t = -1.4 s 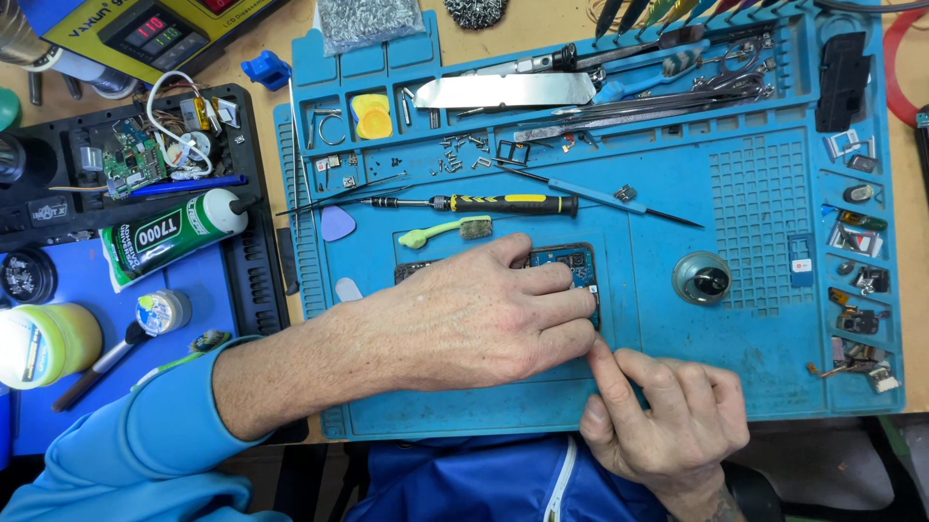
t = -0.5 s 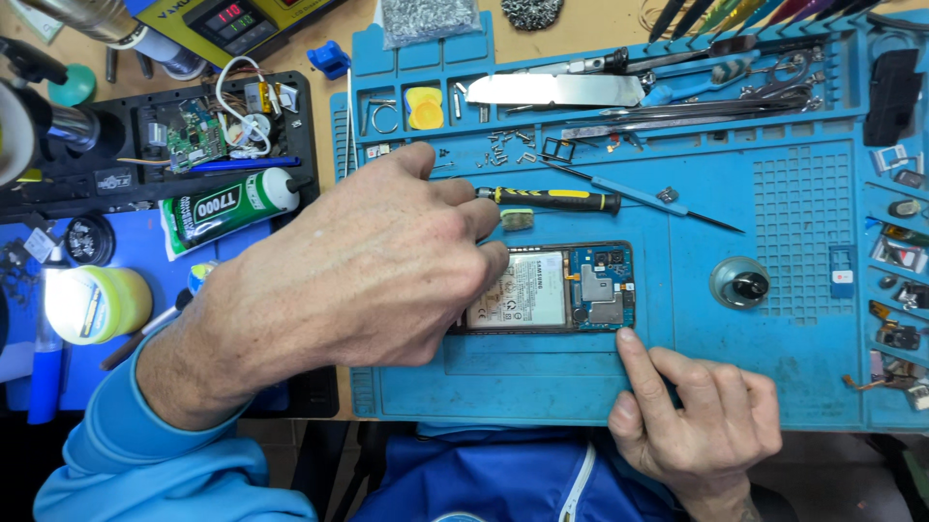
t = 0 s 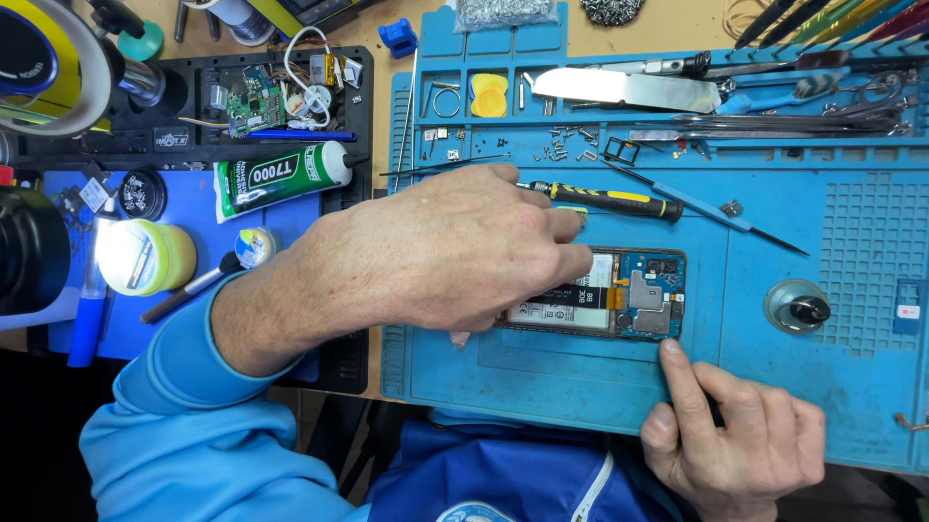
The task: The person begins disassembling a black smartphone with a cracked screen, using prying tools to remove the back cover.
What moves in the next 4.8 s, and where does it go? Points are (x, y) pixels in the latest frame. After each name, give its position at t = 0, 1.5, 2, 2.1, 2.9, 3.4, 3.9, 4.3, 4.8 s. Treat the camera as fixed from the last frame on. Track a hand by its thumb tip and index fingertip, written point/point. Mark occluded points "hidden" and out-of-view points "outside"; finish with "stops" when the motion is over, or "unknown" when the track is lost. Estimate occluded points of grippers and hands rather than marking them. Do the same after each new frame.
black flex cable with orange ends: (570, 296) hidden hidden hidden hidden hidden hidden hidden (482, 332)
left hand: (473, 338)/(536, 286) (475, 288)/(490, 280) (532, 322)/(529, 254) (540, 326)/(549, 254) (625, 279)/(618, 293) (668, 290)/(621, 300) (650, 281)/(621, 297) (640, 307)/(615, 270) (604, 248)/(606, 248)
right hand: (669, 416)/(667, 349) (671, 412)/(671, 347) (673, 414)/(671, 348) (673, 415)/(671, 349) (675, 418)/(667, 352) (672, 416)/(666, 352) (691, 411)/(666, 351) (677, 415)/(666, 351) (675, 415)/(667, 350)

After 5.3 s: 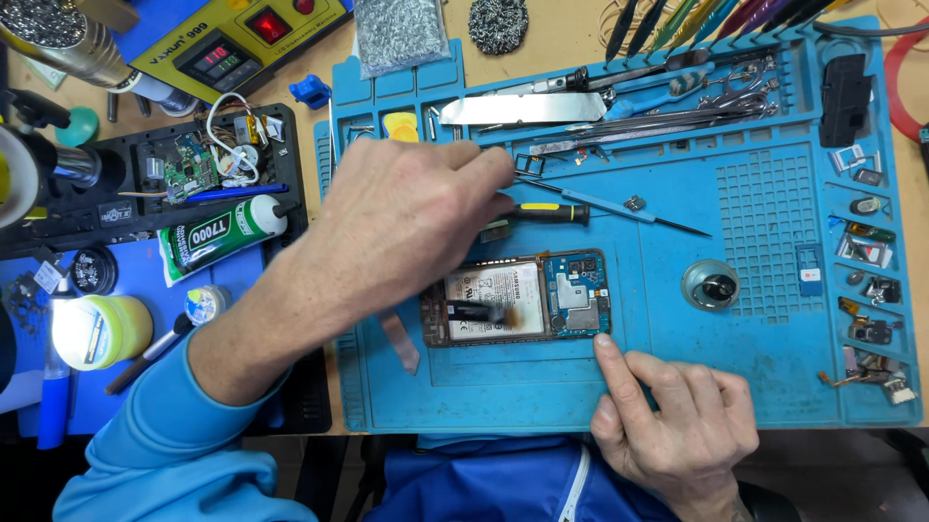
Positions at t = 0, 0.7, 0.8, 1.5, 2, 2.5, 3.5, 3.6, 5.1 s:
light green toothbrush: (491, 229) (506, 252) (530, 297) (550, 287) (542, 301) (552, 294) (558, 294) (548, 259) (553, 264)
left hand: (511, 203)/(473, 197) (474, 259)/(466, 248) (493, 295)/(488, 280) (533, 289)/(527, 275) (545, 263)/(518, 277) (557, 260)/(521, 280) (552, 262)/(520, 288) (545, 244)/(513, 272) (531, 223)/(515, 260)

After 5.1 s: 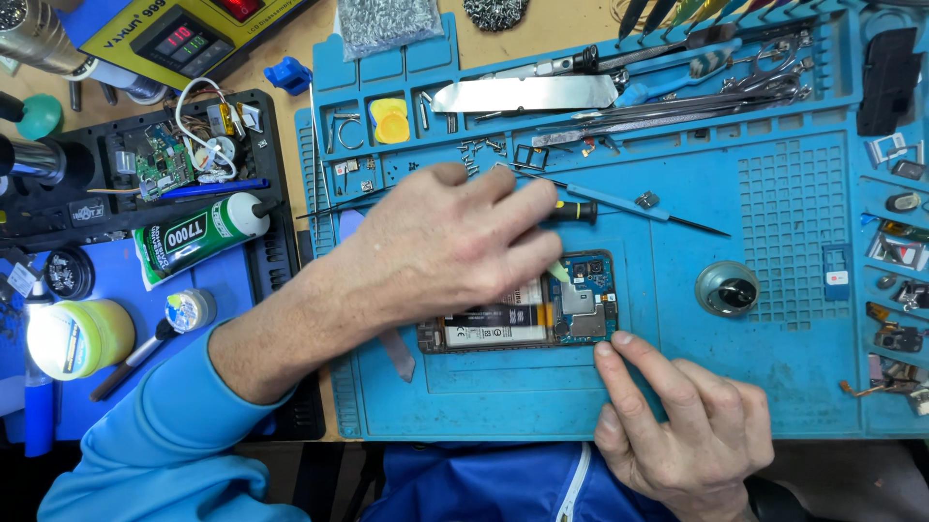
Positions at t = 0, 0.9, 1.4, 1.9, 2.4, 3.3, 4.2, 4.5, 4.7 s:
light green toothbrush: (556, 270) (596, 293) (603, 283) (603, 321) (585, 275) (552, 188) (515, 235) stops
black and yellow screwdriver: (566, 209) (566, 209) (566, 209) (566, 209) (566, 209) (566, 209) (566, 209) (566, 209) (552, 151)
left hand: (531, 217)/(514, 258) (567, 255)/(542, 277) (578, 248)/(539, 277) (598, 288)/(544, 303) (590, 323)/(541, 334) (491, 192)/(488, 213) (469, 207)/(468, 210) (485, 201)/(467, 210) (503, 197)/(494, 168)

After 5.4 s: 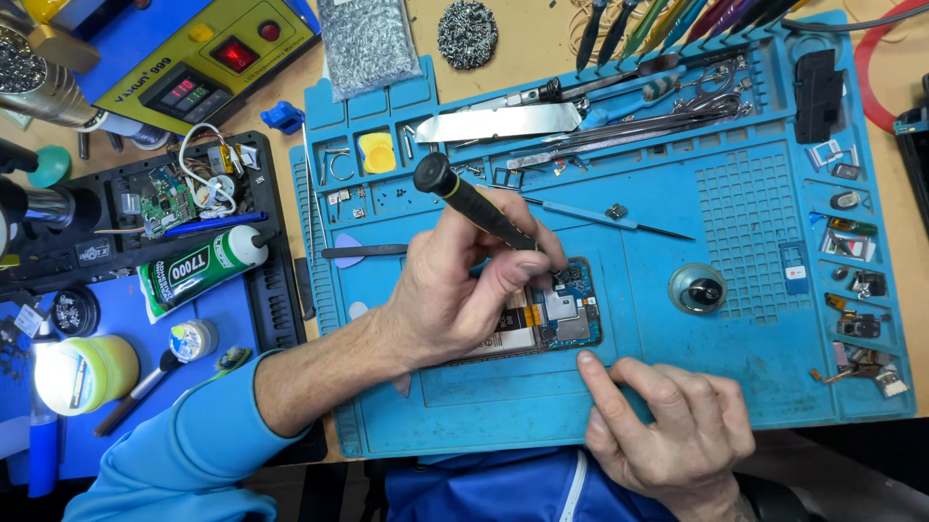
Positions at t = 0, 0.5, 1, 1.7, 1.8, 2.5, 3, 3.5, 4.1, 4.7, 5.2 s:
black and yellow screwdriver: (486, 213) (502, 228) (531, 263) (621, 295) (623, 287) (610, 282) (630, 281) (622, 287) (612, 273) (503, 153) (539, 175)
left hand: (539, 267)/(527, 247) (549, 275)/(542, 253) (591, 304)/(560, 276) (606, 331)/(569, 299) (611, 325)/(567, 299) (610, 314)/(601, 290) (601, 305)/(609, 289) (618, 324)/(605, 270) (607, 308)/(609, 285) (550, 229)/(543, 195) (489, 240)/(493, 239)
right hand: (604, 419)/(584, 361) (603, 420)/(584, 360) (606, 415)/(586, 358) (719, 454)/(779, 376) (674, 425)/(720, 332) (601, 301)/(601, 294) (636, 319)/(612, 290) (615, 378)/(605, 282) (640, 295)/(621, 247) (614, 316)/(630, 311) (719, 188)/(725, 197)

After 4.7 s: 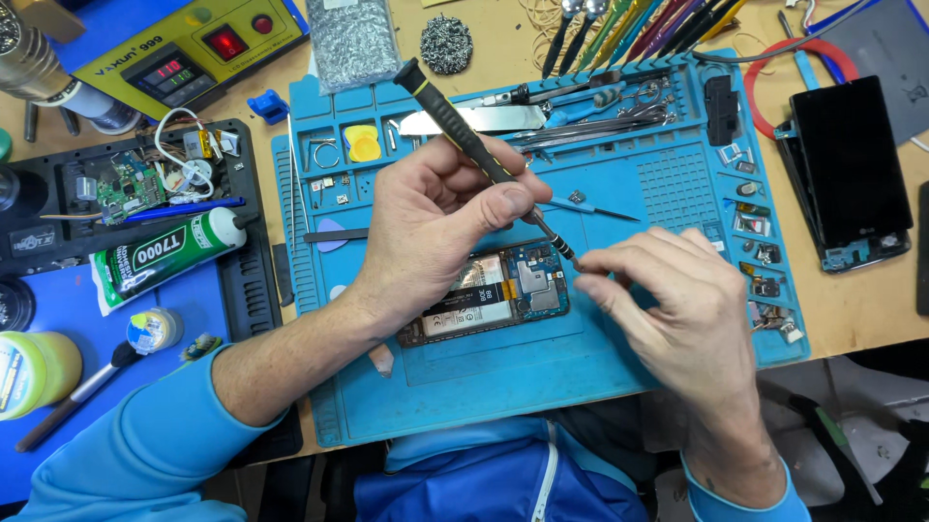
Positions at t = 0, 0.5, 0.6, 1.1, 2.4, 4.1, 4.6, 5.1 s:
black and yellow screwdriver: (476, 149) (510, 170) (494, 209) (464, 226) (441, 248) (436, 241) (452, 260) (438, 268)
Nokia phone box: hidden hidden hidden hidden hidden (812, 264) (812, 264) (824, 292)
left hand: (527, 198)/(518, 174) (476, 207)/(478, 209) (458, 233)/(456, 220) (423, 248)/(428, 225) (409, 268)/(413, 242) (408, 253)/(408, 242) (416, 267)/(413, 259) (410, 276)/(414, 257)
right hand: (576, 284)/(588, 279) (649, 183)/(654, 191) (635, 184)/(643, 189) (616, 216)/(623, 184) (767, 186)/(767, 169) unknown

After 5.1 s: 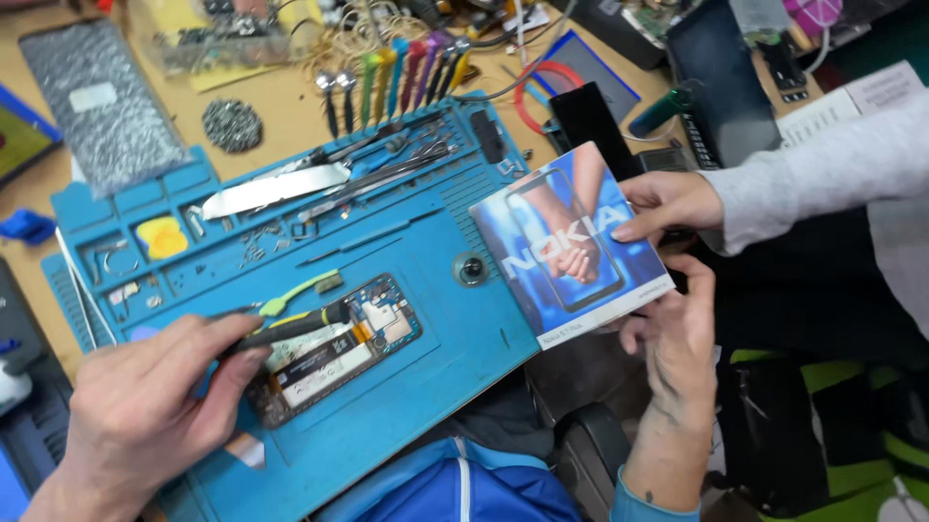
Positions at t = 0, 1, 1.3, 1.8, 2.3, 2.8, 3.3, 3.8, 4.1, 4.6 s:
black and yellow screwdriver: (287, 328) (284, 335) (286, 335) (280, 330) (275, 323) (279, 322) (264, 323) outside outside outside
Nokia phone box: (570, 244) (676, 190) (655, 184) (582, 147) (641, 127) (615, 154) stops
green lighter: (660, 112) (660, 112) (660, 112) (660, 112) (660, 112) (653, 128) (645, 147) (635, 171) (544, 270) (540, 293)
left hand: (258, 346)/(257, 325) (265, 344)/(264, 324) (266, 350)/(264, 327) (252, 349)/(253, 327) (246, 344)/(245, 321) (251, 347)/(247, 323) (228, 348)/(228, 328) (47, 353)/(2, 275) (31, 351)/(15, 292) (26, 359)/(15, 318)
right hand: (674, 308)/(671, 274) (744, 215)/(735, 199) (713, 217)/(725, 197) (564, 221)/(587, 147) (604, 195)/(628, 130) (602, 58)/(634, 56) (590, 48)/(624, 26) (648, 182)/(635, 106) (525, 272)/(533, 275) (510, 301)/(519, 310)

